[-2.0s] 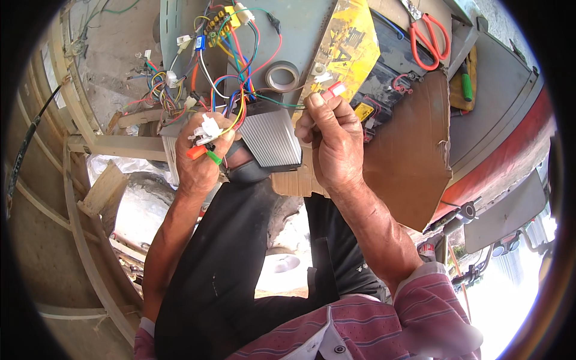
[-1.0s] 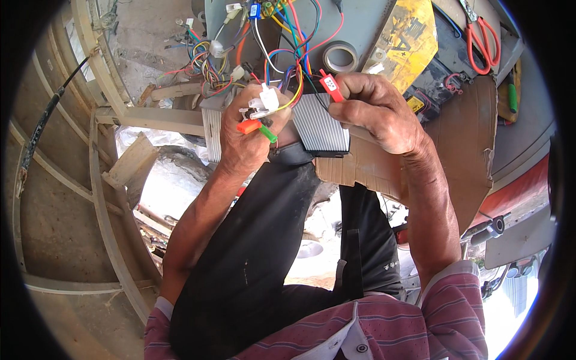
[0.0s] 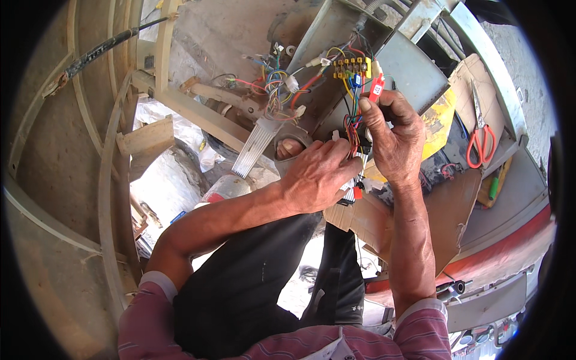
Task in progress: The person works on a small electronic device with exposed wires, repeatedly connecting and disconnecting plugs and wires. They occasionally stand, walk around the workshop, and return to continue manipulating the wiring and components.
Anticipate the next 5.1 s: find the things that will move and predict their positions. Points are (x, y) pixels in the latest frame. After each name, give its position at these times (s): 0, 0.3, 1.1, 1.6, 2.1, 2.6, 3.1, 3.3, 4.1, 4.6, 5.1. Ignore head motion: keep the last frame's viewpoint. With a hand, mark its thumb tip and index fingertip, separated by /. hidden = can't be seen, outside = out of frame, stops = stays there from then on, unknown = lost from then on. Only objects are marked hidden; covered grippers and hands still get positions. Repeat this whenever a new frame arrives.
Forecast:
red plug with white label: (376, 89) (318, 98) (345, 96) (346, 97) (346, 97) (349, 84) (348, 65) (351, 66) (352, 86) (349, 100) (375, 133)
bundle of coloured wires with plugs: (353, 175) (371, 183) hidden hidden hidden (360, 170) (357, 152) (357, 152) (356, 162) stops
ribbed silver controller box: (351, 180) (351, 180) (351, 180) (351, 180) (351, 180) (351, 180) (340, 175) stops
small white plug on yellow wire: (322, 62) (322, 62) (319, 62) (322, 65) (323, 72) (324, 72) (320, 67) (320, 66) (315, 64) (318, 42) (325, 48)
left hand: (342, 183)/(354, 165) (355, 192)/(368, 169) (316, 67)/(314, 49) (319, 71)/(314, 65) (321, 84)/(317, 73) (322, 84)/(317, 73) (314, 71)/(315, 80) (315, 68)/(317, 77) (311, 67)/(307, 50) (325, 47)/(331, 46) (331, 51)/(335, 51)
right hand: (361, 102)/(365, 100) (329, 117)/(330, 110) (350, 112)/(351, 111) (352, 112)/(354, 111) (353, 111)/(355, 113) (351, 97)/(345, 107) (342, 85)/(333, 88) (346, 84)/(338, 82) (352, 106)/(346, 94) (357, 114)/(351, 103) (369, 130)/(362, 118)

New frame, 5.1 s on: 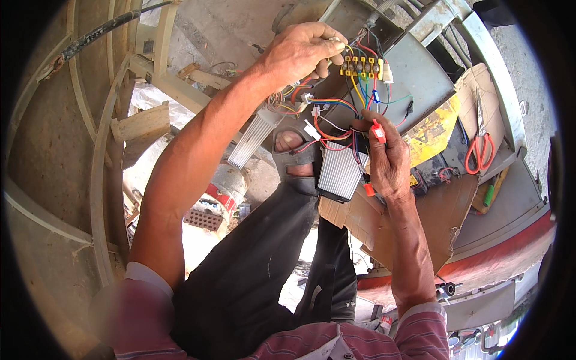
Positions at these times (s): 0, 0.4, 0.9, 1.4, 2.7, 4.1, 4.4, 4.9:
red plug with white label: (378, 132) (421, 142) (413, 137) (417, 142) (421, 128) stops
bundle of coloured wires with plugs: (360, 162) (378, 165) (377, 162) (378, 158) (389, 134) (385, 122) stops
small white plug on yellow wire: (335, 42) (336, 51) (345, 59) (341, 63) (332, 65) stops
left hand: (341, 47)/(344, 46) (342, 55)/(346, 52) (347, 72)/(352, 59) (343, 81)/(349, 52) (337, 76)/(335, 58) (286, 131)/(291, 118) (267, 160)/(268, 147) (220, 223)/(228, 216)
right hand: (373, 128)/(366, 116) (408, 134)/(397, 118) (401, 130)/(388, 118) (402, 131)/(390, 120) (408, 133)/(399, 126) (472, 239)/(476, 230) (471, 238)/(476, 232) (469, 238)/(473, 236)

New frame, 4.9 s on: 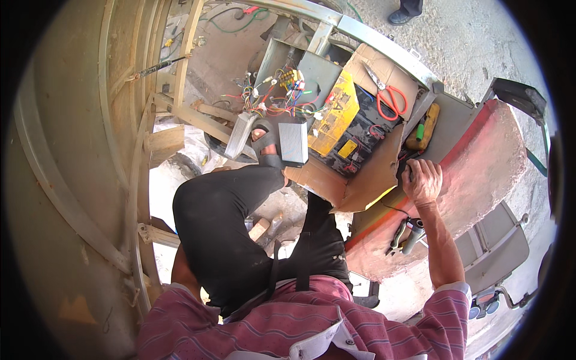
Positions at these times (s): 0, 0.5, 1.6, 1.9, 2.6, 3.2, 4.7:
left hand: (218, 186)/(223, 185) (230, 179)/(230, 177) (278, 197)/(278, 196) (293, 207)/(292, 207) (293, 216)/(292, 217) (306, 226)/(305, 227) (285, 296)/(284, 293)
right hand: (410, 167)/(412, 164) (410, 169)/(411, 166) (410, 167)/(413, 163) (410, 167)/(413, 163) (411, 166)/(412, 162) (419, 163)/(419, 158) (410, 148)/(415, 138)

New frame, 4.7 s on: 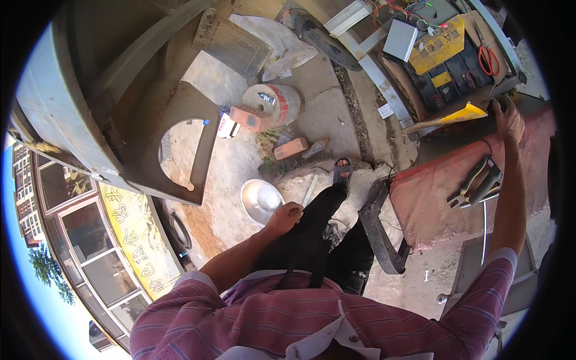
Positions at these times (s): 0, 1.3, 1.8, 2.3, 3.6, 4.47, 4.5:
left hand: (300, 214)/(301, 211) (293, 256)/(295, 253) (280, 254)/(284, 254) (332, 285)/(336, 285) (360, 279)/(368, 276) stops
right hand: (499, 100)/(502, 99) (409, 224)/(409, 223) (392, 212)/(392, 212) (400, 193)/(403, 191) (343, 177)/(352, 173) (309, 193)/(318, 186) (310, 193)/(319, 185)

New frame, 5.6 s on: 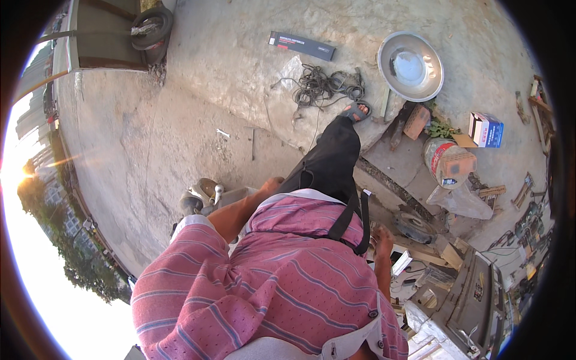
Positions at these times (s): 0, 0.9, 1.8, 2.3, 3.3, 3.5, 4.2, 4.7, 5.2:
left hand: (288, 185)/(285, 184) (284, 159)/(282, 157) (346, 100)/(343, 101) (447, 56)/(441, 58) unknown
right hand: (381, 228)/(379, 225) (372, 228)/(369, 228) (398, 227)/(400, 225) (479, 179)/(476, 178) (538, 138)/(536, 136) (529, 135)/(529, 133) (524, 178)/(524, 173) (531, 189)/(530, 187) (542, 173)/(539, 170)

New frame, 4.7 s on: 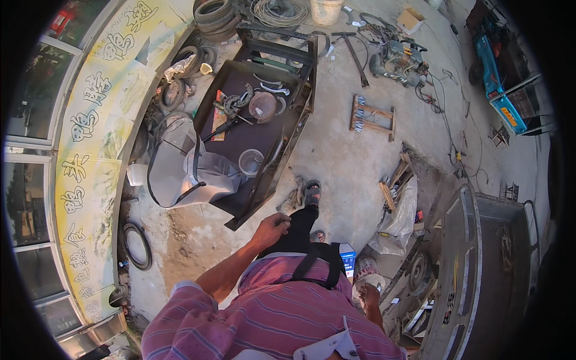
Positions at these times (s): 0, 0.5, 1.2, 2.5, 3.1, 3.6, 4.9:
short thin piece of wire: hidden hidden hidden hidden hidden (260, 106) (371, 155)
left hand: (287, 224)/(288, 221) (301, 219)/(302, 219) (306, 234)/(306, 236) (290, 113)/(288, 112) (255, 110)/(245, 113) (261, 103)/(258, 104) (376, 139)/(384, 140)
right hand: (367, 285)/(365, 286) (350, 224)/(349, 224) (335, 239)/(335, 238) (336, 235)/(337, 234) (340, 234)/(341, 233) (343, 231)/(344, 230) (377, 177)/(371, 174)

